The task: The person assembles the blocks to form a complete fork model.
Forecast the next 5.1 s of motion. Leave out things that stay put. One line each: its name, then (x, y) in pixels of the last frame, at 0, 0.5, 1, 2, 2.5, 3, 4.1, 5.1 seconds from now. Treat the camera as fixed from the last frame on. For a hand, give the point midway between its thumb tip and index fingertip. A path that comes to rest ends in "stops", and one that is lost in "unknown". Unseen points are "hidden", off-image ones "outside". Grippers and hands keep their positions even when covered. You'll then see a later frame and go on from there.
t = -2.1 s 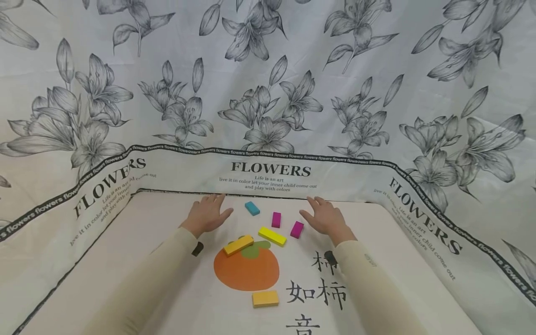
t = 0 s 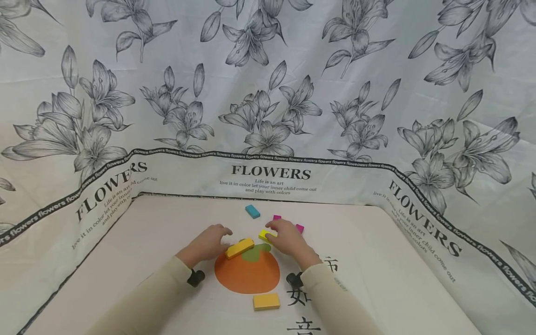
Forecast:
long orange-yellow block: (240, 248) (240, 248) (239, 248) (243, 249) (248, 248) stops
left hand: (239, 240) (241, 246) (242, 247) (247, 255) (257, 259) (259, 260) stops
right hand: (274, 232) (264, 235) (258, 238) (255, 240) (258, 242) (259, 242) (260, 242) (271, 239)

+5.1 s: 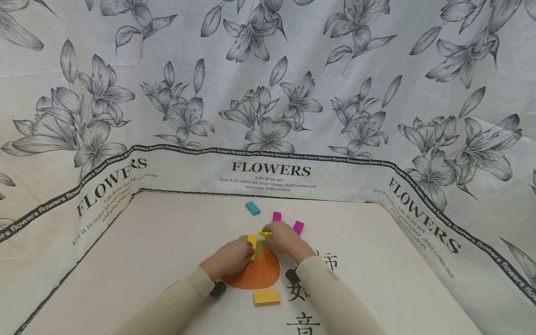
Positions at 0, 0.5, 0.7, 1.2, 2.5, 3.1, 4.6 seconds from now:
right hand: (271, 236) (280, 235) (283, 236) (286, 238) (283, 235) (279, 231) (273, 234)

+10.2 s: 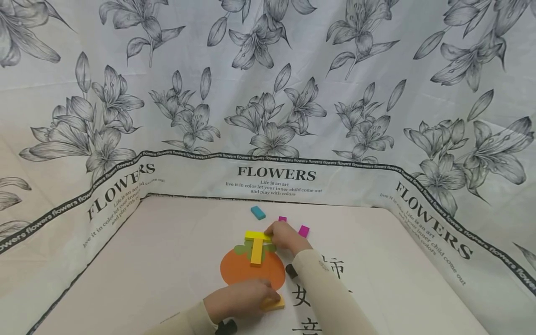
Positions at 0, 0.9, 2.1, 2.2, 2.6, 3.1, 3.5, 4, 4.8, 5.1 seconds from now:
short orange-yellow block: (274, 303) (261, 279) (256, 267) (257, 267) (257, 271) stops
left hand: (280, 306) (267, 286) (265, 286) (266, 286) (260, 288) (262, 285) (261, 284) (263, 283) (264, 275) (262, 271)

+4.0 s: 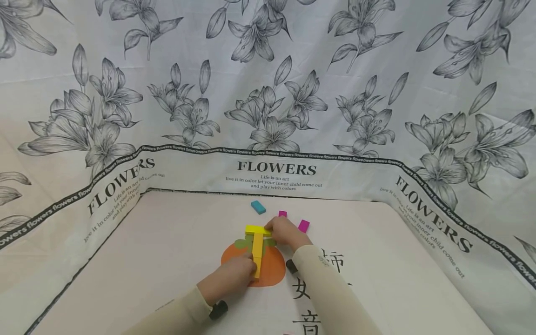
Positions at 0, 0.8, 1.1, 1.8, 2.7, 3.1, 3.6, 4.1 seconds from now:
left hand: (264, 277) (265, 269) (263, 265) stops
right hand: (276, 233) (277, 233) (277, 232) (294, 226) (310, 229) stops

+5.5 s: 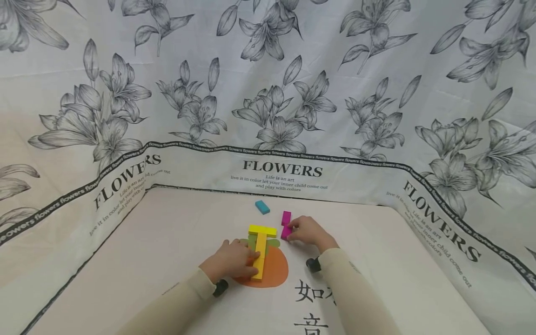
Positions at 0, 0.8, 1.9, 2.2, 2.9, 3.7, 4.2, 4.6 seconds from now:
magenta block: (286, 233) (284, 224) (281, 223) stops
right hand: (294, 233) (294, 226) (290, 225) stops

